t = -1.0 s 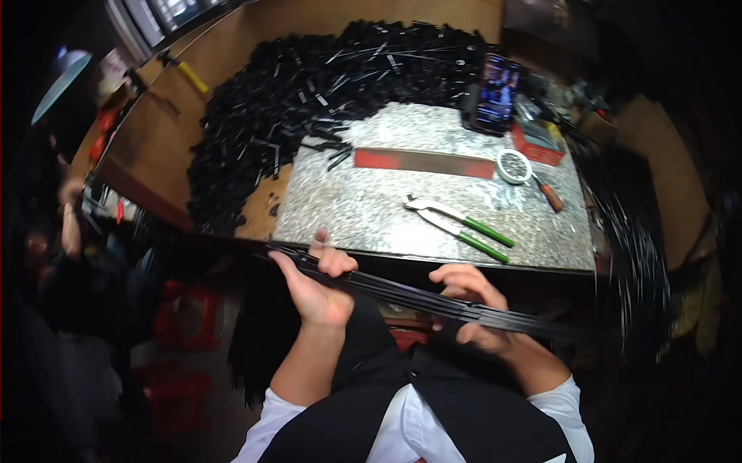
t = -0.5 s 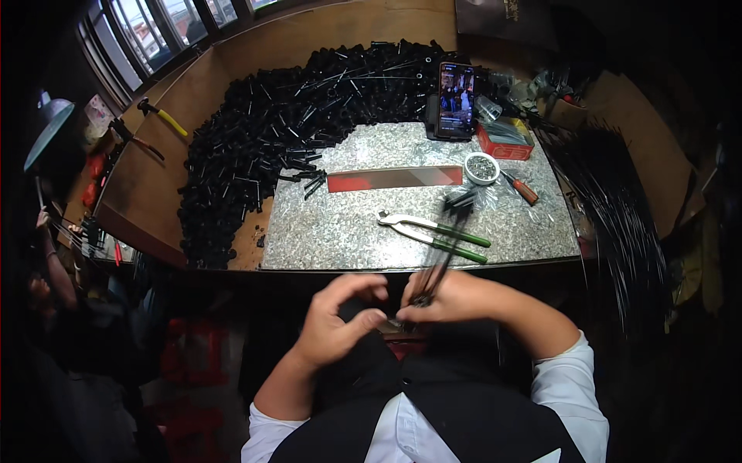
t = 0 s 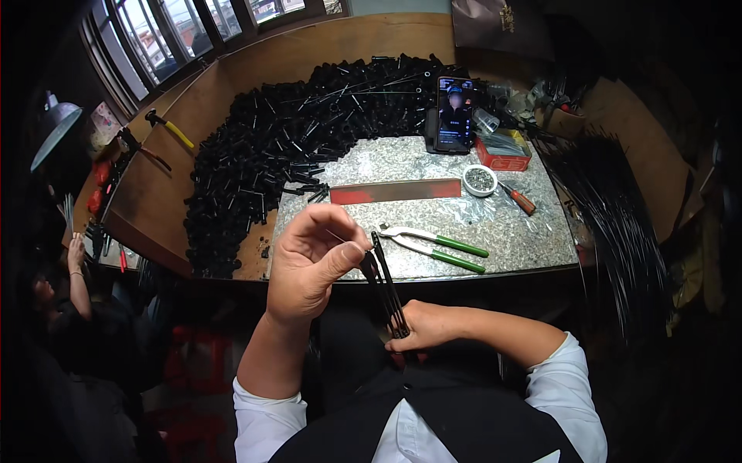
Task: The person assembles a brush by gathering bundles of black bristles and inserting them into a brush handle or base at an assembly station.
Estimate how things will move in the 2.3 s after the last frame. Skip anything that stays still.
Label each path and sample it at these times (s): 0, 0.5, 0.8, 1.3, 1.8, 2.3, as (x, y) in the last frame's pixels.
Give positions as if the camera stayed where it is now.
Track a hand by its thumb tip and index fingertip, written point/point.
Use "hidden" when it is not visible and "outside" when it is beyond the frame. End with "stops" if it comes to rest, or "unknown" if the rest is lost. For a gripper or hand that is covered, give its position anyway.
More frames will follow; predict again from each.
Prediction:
bundle of thin black rods: (390, 299) (394, 271) (387, 258) (392, 264) (402, 236) (396, 245)
left hand: (354, 250)/(347, 209) (383, 262)/(378, 257) (374, 239)/(368, 235) (386, 223)/(393, 218) (238, 253)/(240, 255) (256, 240)/(251, 239)
right hand: (392, 347)/(406, 343) (396, 295)/(396, 285) (378, 264)/(408, 263) (394, 249)/(390, 246) (395, 234)/(398, 234) (390, 237)/(399, 238)

